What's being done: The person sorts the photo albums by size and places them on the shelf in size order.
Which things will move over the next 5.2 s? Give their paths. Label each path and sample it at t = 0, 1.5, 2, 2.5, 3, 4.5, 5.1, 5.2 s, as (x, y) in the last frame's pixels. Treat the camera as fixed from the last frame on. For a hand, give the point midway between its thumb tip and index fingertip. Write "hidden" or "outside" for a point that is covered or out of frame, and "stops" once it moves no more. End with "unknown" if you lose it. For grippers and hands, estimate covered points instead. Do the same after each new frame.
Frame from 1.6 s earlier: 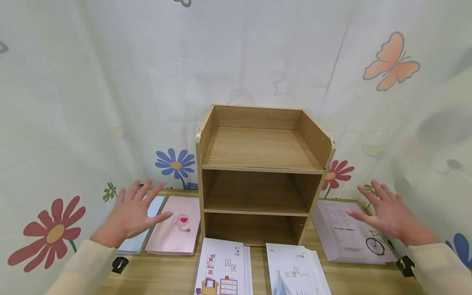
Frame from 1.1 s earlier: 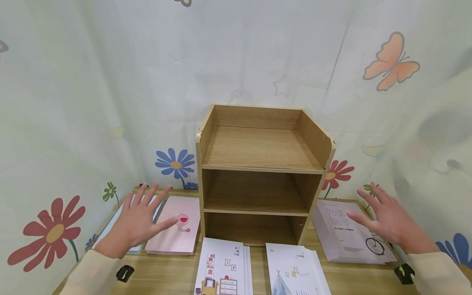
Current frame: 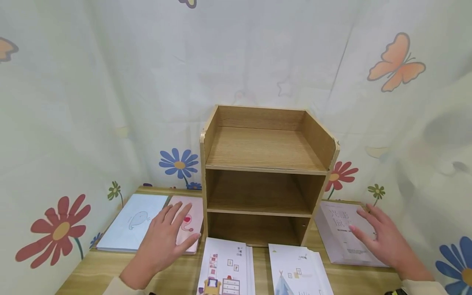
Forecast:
left hand: (192, 217) (252, 241) (268, 241) (287, 241) (305, 245) (327, 245) stops
right hand: (346, 218) (360, 231) (366, 231) (366, 233) (368, 236) (371, 239) stops

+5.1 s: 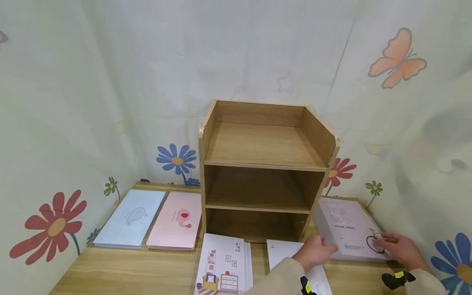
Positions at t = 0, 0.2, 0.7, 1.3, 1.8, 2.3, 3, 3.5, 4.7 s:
right hand: (368, 236) (369, 236) (370, 238) (369, 238) (370, 238) (373, 236) (373, 231) (376, 234) (378, 235)

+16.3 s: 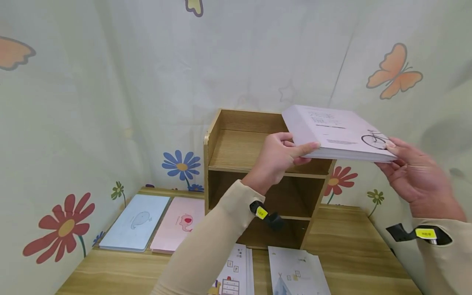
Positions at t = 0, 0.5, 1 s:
stack of white albums with bicycle cover: (336, 133) (322, 133) (311, 133)
left hand: (307, 143) (291, 143) (278, 142)

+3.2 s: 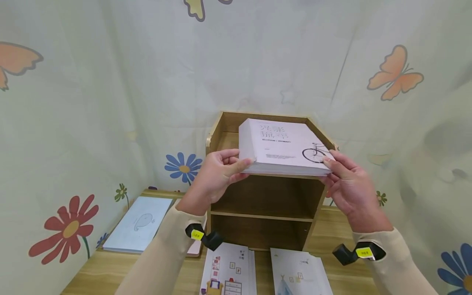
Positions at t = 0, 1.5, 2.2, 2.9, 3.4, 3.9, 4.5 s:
stack of white albums with bicycle cover: (282, 147) (273, 155) (271, 159) stops
left hand: (245, 155) (232, 165) (232, 167) (231, 169) (231, 171) (230, 176) (228, 180)
right hand: (318, 151) (305, 161) (303, 164) (302, 166) (302, 168) (305, 171) (303, 178)

